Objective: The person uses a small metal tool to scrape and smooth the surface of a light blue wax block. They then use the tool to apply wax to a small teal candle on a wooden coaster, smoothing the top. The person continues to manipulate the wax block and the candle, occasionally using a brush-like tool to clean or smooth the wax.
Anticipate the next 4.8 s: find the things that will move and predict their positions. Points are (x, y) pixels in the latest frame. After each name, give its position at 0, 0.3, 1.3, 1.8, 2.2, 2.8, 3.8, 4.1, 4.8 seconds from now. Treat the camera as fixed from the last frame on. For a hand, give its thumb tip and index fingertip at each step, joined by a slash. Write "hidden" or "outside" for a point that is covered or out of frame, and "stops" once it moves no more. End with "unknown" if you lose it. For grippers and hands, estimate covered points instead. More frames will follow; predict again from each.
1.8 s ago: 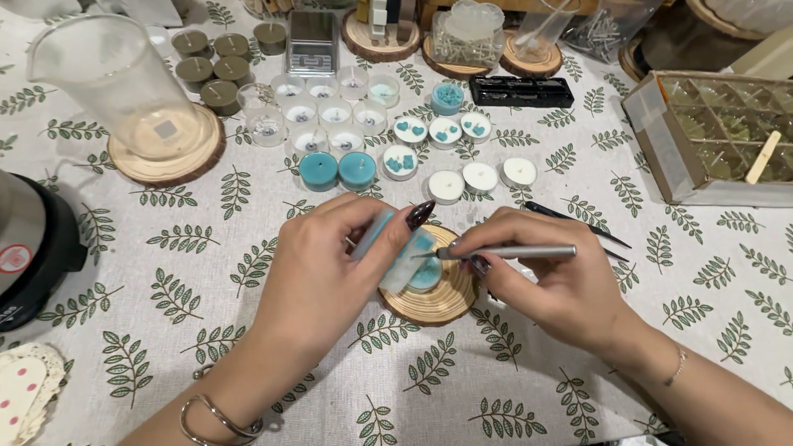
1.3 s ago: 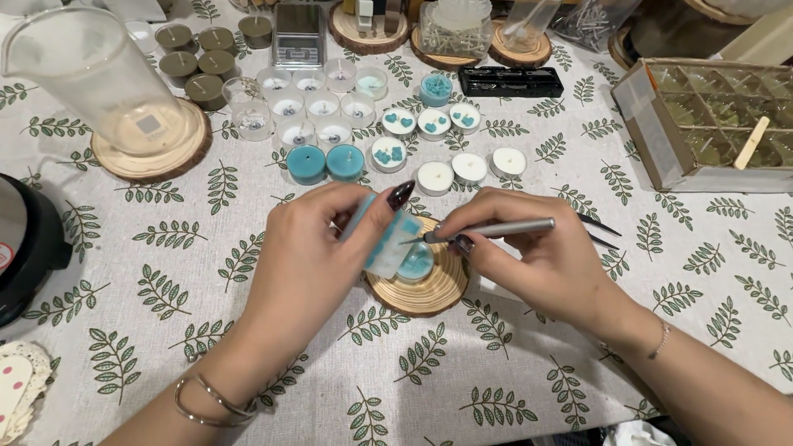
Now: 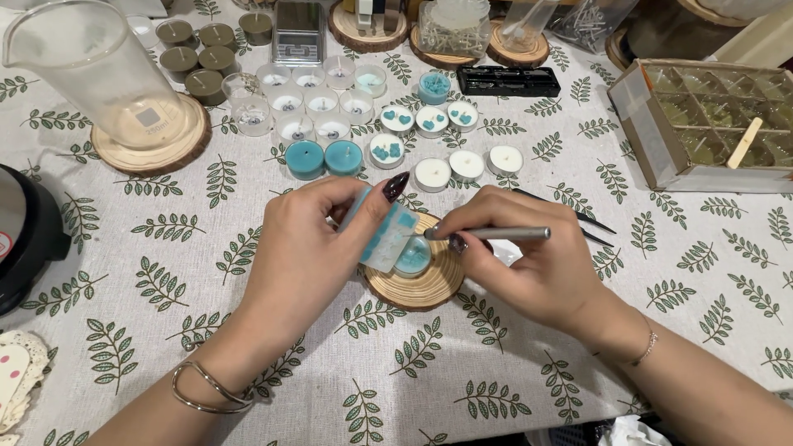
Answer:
translucent silicone mold with blue wax: (384, 233) (385, 233) (385, 234) (384, 236) (385, 235) (379, 228) (375, 233) (364, 219) (375, 228)
silver craft knife: (483, 233) (482, 233) (476, 245) (473, 249) (485, 241) (516, 199) (498, 182) (507, 169) (454, 260)
left hand: (384, 197)/(376, 204) (385, 199)/(376, 205) (388, 203)/(374, 206) (387, 205)/(376, 204) (389, 205)/(376, 205) (380, 197)/(373, 204) (365, 189)/(380, 208) (349, 170)/(370, 195) (361, 182)/(377, 202)
right hand: (461, 244)/(446, 234) (463, 243)/(445, 235) (459, 250)/(445, 237) (459, 256)/(444, 244) (465, 250)/(448, 241) (497, 210)/(472, 210) (506, 182)/(488, 185) (502, 177)/(482, 184) (468, 238)/(440, 228)

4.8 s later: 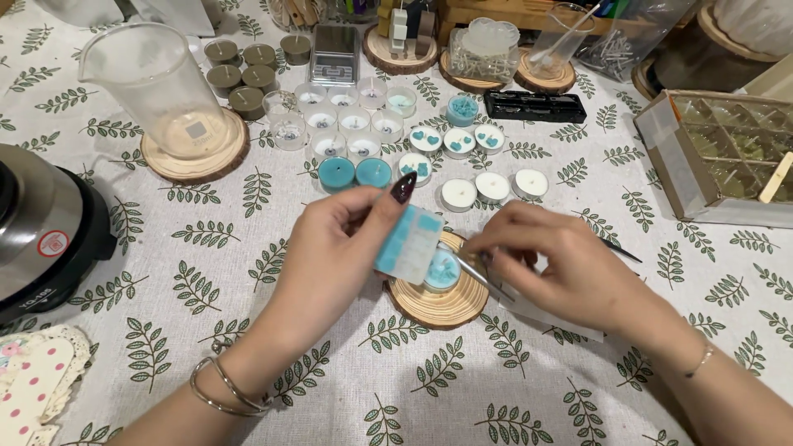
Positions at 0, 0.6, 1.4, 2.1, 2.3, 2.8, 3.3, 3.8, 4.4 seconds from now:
translucent silicone mold with blue wax: (408, 243) (434, 270) (438, 261) (440, 269) (443, 272) (444, 272) (421, 275) (418, 270) (435, 235)
silver craft knife: (481, 278) (490, 284) (502, 293) stops
left hand: (399, 199)/(410, 218) (424, 224)/(435, 246) (424, 221)/(436, 249) (437, 236)/(447, 243) (439, 239)/(450, 245) (437, 237)/(451, 251) (420, 223)/(428, 252) (410, 222)/(421, 245) (430, 254)/(441, 216)
right hand: (496, 257)/(468, 246) (480, 264)/(457, 250) (485, 253)/(464, 243) (493, 257)/(467, 251) (497, 261)/(468, 253) (498, 264)/(469, 255) (471, 277)/(452, 249) (461, 285)/(444, 242) (481, 262)/(469, 213)

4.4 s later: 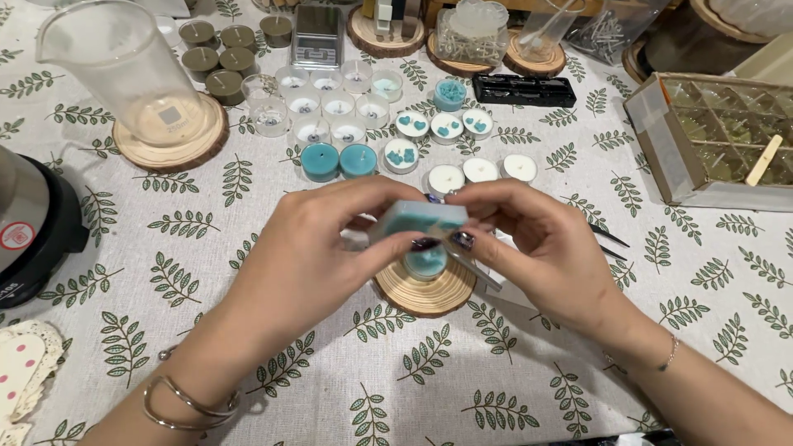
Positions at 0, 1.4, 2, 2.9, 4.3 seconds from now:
translucent silicone mold with blue wax: (419, 222) (410, 241) (412, 241) (409, 241) (409, 251)
left hand: (414, 241)/(424, 202) (378, 263)/(401, 237) (380, 267)/(403, 244) stops
right hand: (466, 248)/(454, 199) (477, 246)/(443, 226) (481, 241)/(445, 223) (466, 251)/(438, 234) (453, 262)/(431, 232)

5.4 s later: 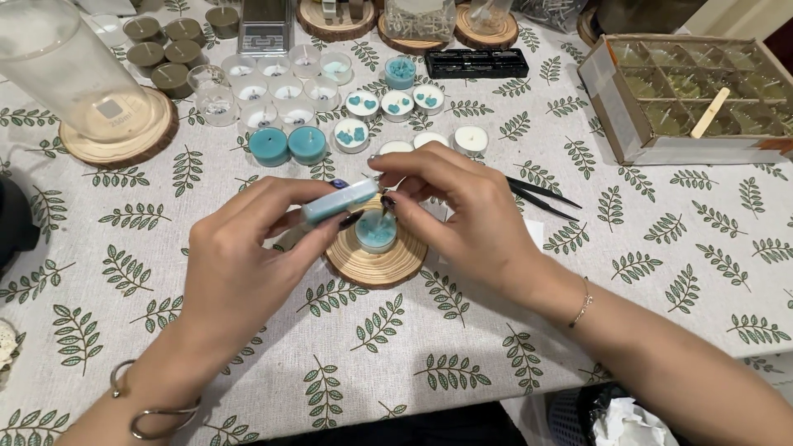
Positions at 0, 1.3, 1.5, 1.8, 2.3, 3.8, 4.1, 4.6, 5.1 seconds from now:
translucent silicone mold with blue wax: (341, 201) (354, 223) (353, 223) (353, 221) (351, 218) (357, 221) (357, 220) (356, 212) (278, 151)
left hand: (334, 223)/(329, 189) (327, 241)/(342, 218) (331, 240)/(342, 217) (331, 239)/(342, 215) (327, 242)/(339, 214) (320, 239)/(349, 214) (320, 238)/(350, 216) (333, 231)/(341, 206) (278, 172)/(270, 137)
right hand: (398, 205)/(378, 169) (395, 234)/(371, 208) (392, 232)/(369, 210) (391, 219)/(371, 208) (393, 222)/(374, 207) (400, 223)/(376, 212) (402, 222)/(375, 212) (397, 210)/(378, 194) (399, 272)/(393, 215)

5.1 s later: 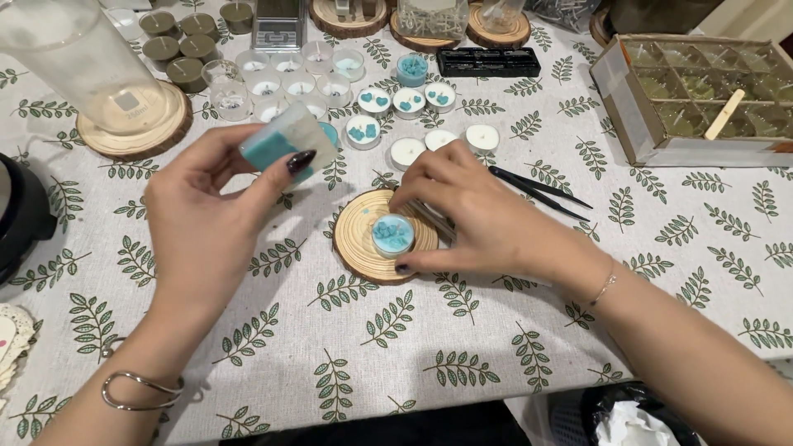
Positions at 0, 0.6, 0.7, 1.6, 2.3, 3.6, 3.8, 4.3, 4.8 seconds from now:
translucent silicone mold with blue wax: (289, 145) (301, 153) (302, 151) (303, 155) (305, 156) (318, 167) (317, 167) (329, 181) (361, 174)
left hand: (288, 165)/(281, 131) (302, 176)/(295, 139) (300, 176)/(294, 141) (302, 178)/(296, 144) (303, 178)/(298, 145) (311, 188)/(309, 160) (308, 186)/(309, 157) (321, 196)/(324, 166) (323, 187)/(347, 167)
right hand: (407, 268)/(400, 211) (397, 274)/(397, 237) (395, 275)/(395, 245) (394, 264)/(379, 222) (399, 256)/(391, 210) (402, 260)/(385, 219) (399, 257)/(387, 214) (398, 250)/(386, 205) (408, 218)/(388, 200)

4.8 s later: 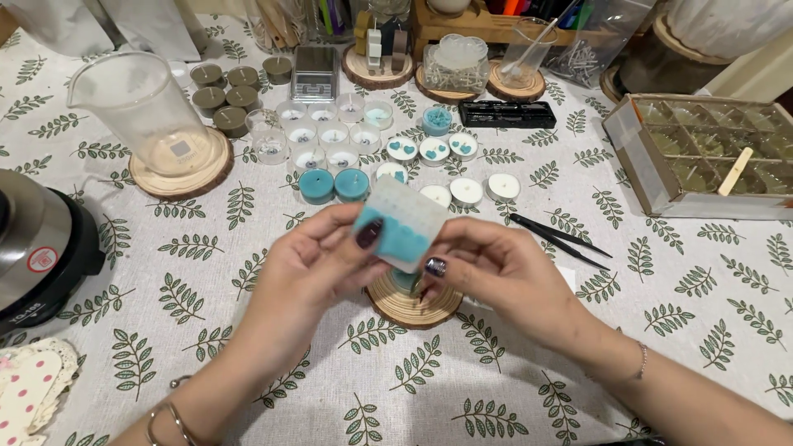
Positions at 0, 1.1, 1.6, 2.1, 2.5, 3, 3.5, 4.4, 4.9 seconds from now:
translucent silicone mold with blue wax: (399, 223) (401, 264) (409, 269) (409, 253) (406, 244) (396, 241) (394, 244) (381, 233) (379, 231)
left hand: (366, 237)/(384, 216) (418, 302)/(421, 253) (421, 312)/(424, 253) (401, 280)/(412, 250) (396, 269)/(408, 242) (391, 268)/(401, 236) (391, 269)/(404, 242) (379, 254)/(389, 231) (377, 250)/(390, 229)
right hand: (443, 265)/(421, 247) (447, 268)/(435, 274) (459, 275)/(444, 280) (455, 267)/(442, 275) (448, 257)/(436, 267) (444, 264)/(428, 238) (449, 265)/(436, 246) (425, 263)/(411, 233) (423, 257)/(411, 228)

